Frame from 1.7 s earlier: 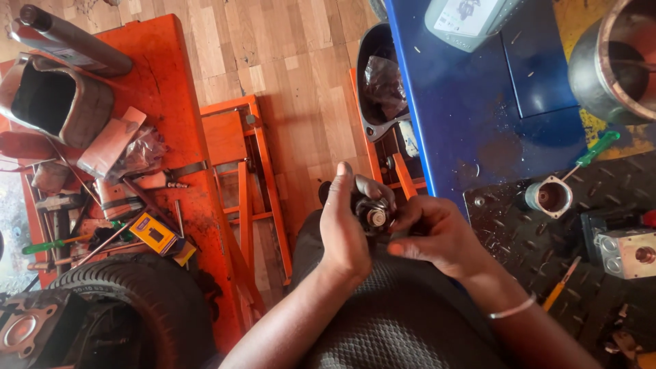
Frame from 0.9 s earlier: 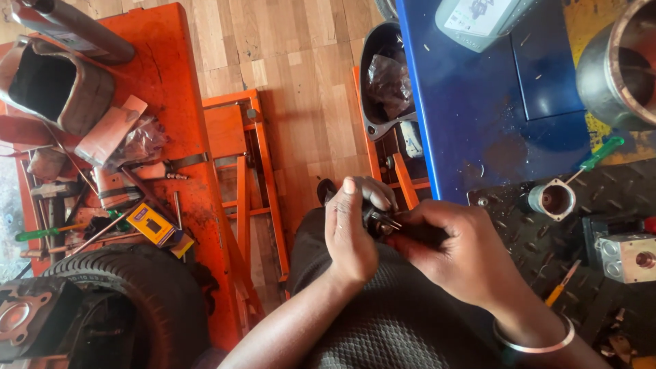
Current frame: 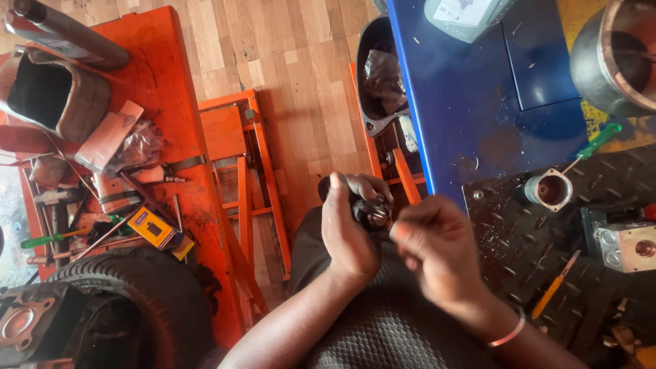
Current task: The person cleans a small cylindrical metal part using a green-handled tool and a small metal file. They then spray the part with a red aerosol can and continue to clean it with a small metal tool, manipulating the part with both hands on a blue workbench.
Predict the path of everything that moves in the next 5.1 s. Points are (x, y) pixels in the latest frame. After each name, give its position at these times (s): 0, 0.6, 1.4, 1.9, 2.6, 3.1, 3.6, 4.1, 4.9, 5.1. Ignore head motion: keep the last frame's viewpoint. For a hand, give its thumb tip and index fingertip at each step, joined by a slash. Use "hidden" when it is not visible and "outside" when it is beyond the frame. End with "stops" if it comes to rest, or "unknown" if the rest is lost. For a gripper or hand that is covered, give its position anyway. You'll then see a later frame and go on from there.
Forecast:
small dark cylindrical metal part: (375, 214) (372, 220) (383, 220) (378, 224) (379, 227) (384, 226) (382, 229) (374, 225) (385, 239) (386, 240)
small thin metal file: (393, 227) (390, 227) (407, 207) (397, 221) hidden hidden (402, 234) (393, 244) (407, 241) (406, 239)
left hand: (331, 181)/(368, 198) (324, 179)/(362, 203) (329, 175)/(374, 192) (330, 183)/(379, 202) (316, 189)/(378, 208) (322, 187)/(383, 208) (319, 188)/(384, 214) (312, 186)/(368, 208) (323, 201)/(383, 218) (324, 202)/(385, 219)
right hand: (395, 242)/(405, 231) (395, 238)/(403, 230) (418, 217)/(417, 200) (411, 229)/(404, 214) (410, 247)/(406, 239) (414, 238)/(411, 230) (412, 237)/(413, 229) (400, 249)/(402, 242) (420, 245)/(424, 231) (418, 249)/(423, 234)

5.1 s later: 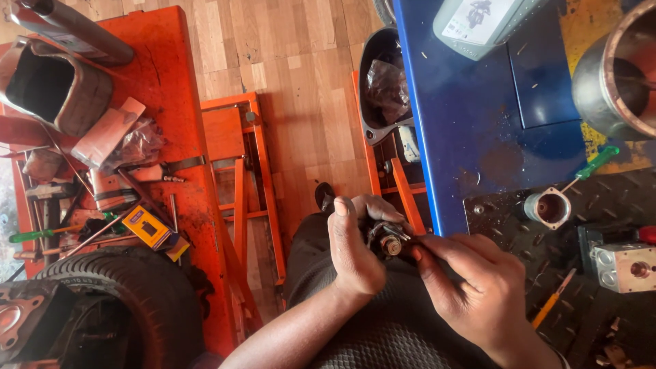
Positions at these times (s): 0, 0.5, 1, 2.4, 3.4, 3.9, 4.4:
left hand: (329, 201)/(389, 221) (348, 206)/(399, 221) (361, 194)/(409, 229) (367, 185)/(409, 229) (369, 181)/(412, 227) (371, 180)/(410, 229) (362, 175)/(401, 219)
right hand: (420, 252)/(426, 237) (422, 253)/(423, 239) (427, 250)/(421, 250) (431, 259)/(416, 258) (427, 256)/(419, 257) (430, 254)/(417, 257) (424, 258)/(409, 259)

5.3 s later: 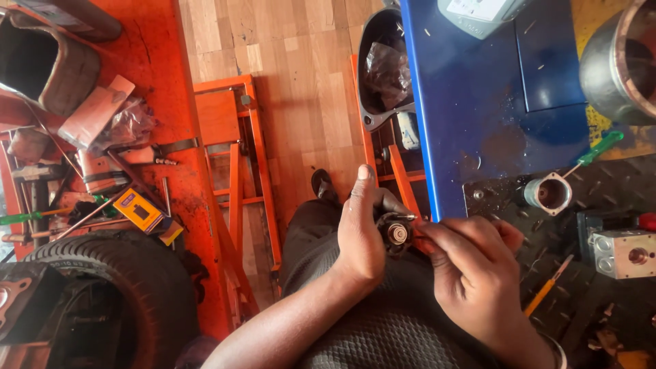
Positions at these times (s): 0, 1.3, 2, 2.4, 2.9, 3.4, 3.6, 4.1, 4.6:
small dark cylindrical metal part: (397, 233) (387, 236) (388, 240) (391, 236) (393, 242) (391, 240) (393, 240) (388, 228) (381, 229)
left hand: (358, 170)/(401, 216) (356, 180)/(393, 214) (363, 191)/(398, 223) (363, 186)/(397, 220) (362, 189)/(400, 224) (364, 189)/(402, 225) (363, 189)/(400, 225) (350, 188)/(394, 211) (345, 193)/(386, 209)
right hand: (429, 238)/(426, 221) (416, 227)/(420, 220) (430, 241)/(417, 240) (426, 233)/(426, 230) (424, 240)/(419, 243) (433, 239)/(423, 233) (426, 247)/(418, 247) (421, 261)/(420, 252) (419, 245)/(421, 239)

